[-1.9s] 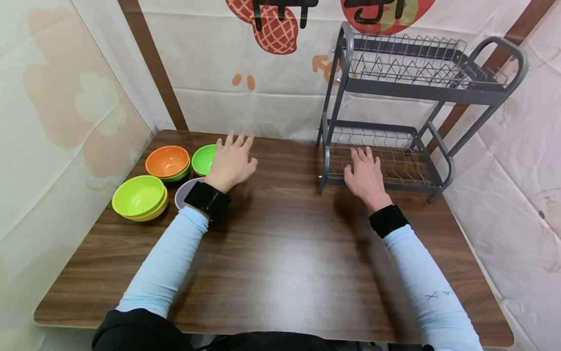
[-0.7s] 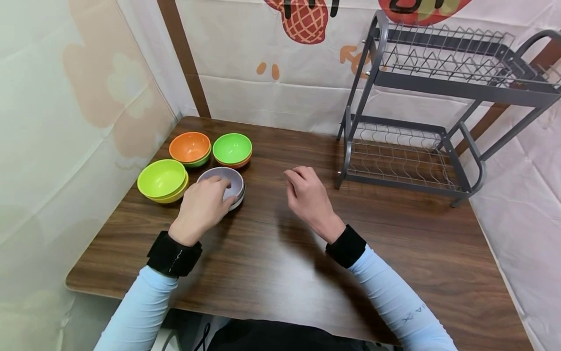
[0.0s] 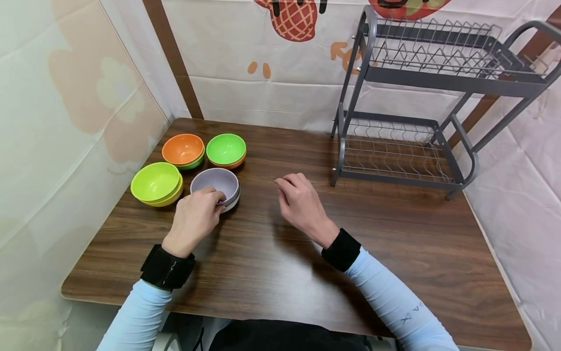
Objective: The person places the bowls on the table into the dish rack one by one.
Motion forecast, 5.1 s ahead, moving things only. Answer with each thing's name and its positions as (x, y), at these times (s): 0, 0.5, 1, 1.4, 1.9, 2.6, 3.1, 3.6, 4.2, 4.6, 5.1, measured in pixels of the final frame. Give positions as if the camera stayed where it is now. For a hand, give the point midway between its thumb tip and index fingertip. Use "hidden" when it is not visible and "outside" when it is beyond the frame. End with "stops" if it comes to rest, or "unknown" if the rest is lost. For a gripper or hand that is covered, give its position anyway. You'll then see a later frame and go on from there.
lavender bowl: (215, 186) (216, 186) (224, 173) (250, 173) (273, 172) (297, 170) (306, 168) (320, 160) (364, 144) (380, 131) (364, 120)
left hand: (212, 205) (212, 200) (218, 189) (240, 190) (259, 189) (278, 185) (282, 182) (302, 171) (315, 157) (322, 163) (322, 165)
right hand: (267, 186) (268, 186) (270, 183) (277, 179) (281, 185) (292, 188) (300, 188) (315, 181) (361, 163) (374, 142) (360, 119)

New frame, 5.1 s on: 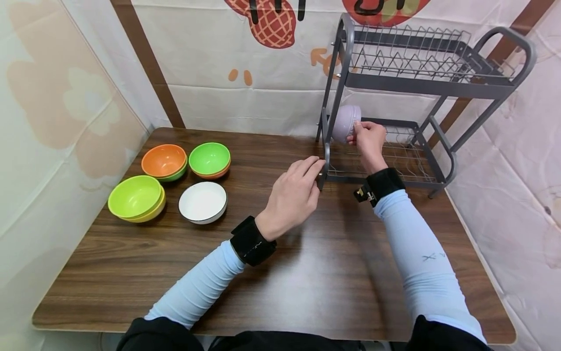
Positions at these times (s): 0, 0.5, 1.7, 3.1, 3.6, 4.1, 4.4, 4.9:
left hand: (307, 171) (304, 170) (302, 173) (300, 177) (291, 178) (236, 182) (216, 196) (210, 210)

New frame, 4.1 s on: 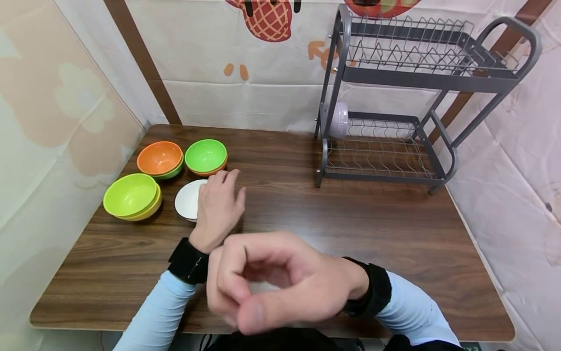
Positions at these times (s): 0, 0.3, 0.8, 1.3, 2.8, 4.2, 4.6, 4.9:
white bowl with dark rim: (193, 200) (193, 200) (193, 200) (197, 198) (211, 175) (265, 166) (274, 166) (279, 164)
left hand: (231, 180) (212, 194) (206, 208) (203, 214) (214, 191) (257, 185) (266, 185) (271, 184)
right hand: (225, 305) (210, 273) (223, 241) (231, 227) (247, 202) (267, 181) (273, 180) (277, 180)

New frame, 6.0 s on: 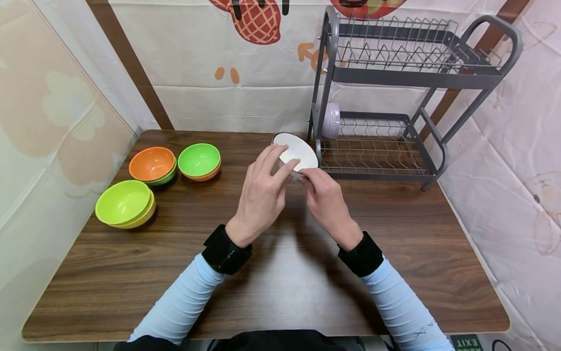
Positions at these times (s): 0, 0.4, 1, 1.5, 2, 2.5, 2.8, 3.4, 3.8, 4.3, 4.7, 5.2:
white bowl with dark rim: (295, 155) (315, 143) (344, 130) (362, 122) (358, 120) (355, 121) (354, 121) stops
left hand: (281, 169) (281, 157) (294, 162) (302, 165) (309, 168) (309, 170) (309, 169) (308, 171) (308, 172) (309, 172) (302, 176) (293, 179)
right hand: (288, 176) (310, 162) (340, 146) (356, 130) (354, 120) (351, 118) (349, 117) (347, 118) (346, 118) (349, 117) (344, 129) (324, 150)

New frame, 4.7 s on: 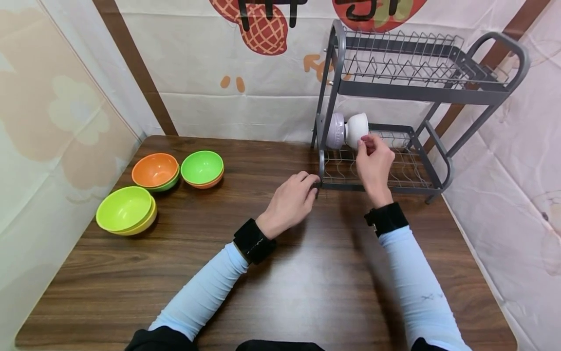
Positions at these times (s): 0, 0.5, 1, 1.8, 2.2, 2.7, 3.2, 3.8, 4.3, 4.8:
bright green bowl: (202, 168) (202, 168) (202, 168) (202, 168) (201, 166) (201, 166) (202, 165) (202, 164) (209, 159) (229, 159)
left hand: (305, 185) (296, 188) (271, 176) (210, 171) (206, 177) (204, 179) (203, 178) (198, 171) (205, 168) (224, 170)
right hand: (348, 139) (329, 160) (304, 168) (239, 189) (231, 193) (233, 195) (233, 197) (236, 195) (243, 189) (254, 181)

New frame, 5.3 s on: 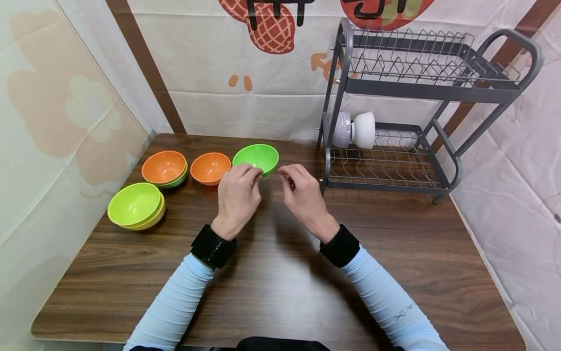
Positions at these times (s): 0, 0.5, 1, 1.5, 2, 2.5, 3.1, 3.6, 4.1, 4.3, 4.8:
bright green bowl: (256, 160) (269, 161) (280, 160) (291, 158) (307, 153) (349, 139) (367, 141) (385, 138) (394, 130) (395, 127) (389, 130)
left hand: (250, 174) (262, 175) (271, 176) (276, 174) (277, 161) (296, 168) (314, 176) (314, 180) (314, 183) (314, 184) (311, 187)
right hand: (269, 175) (275, 172) (282, 173) (289, 176) (310, 170) (348, 159) (365, 156) (381, 147) (391, 135) (392, 131) (387, 129)

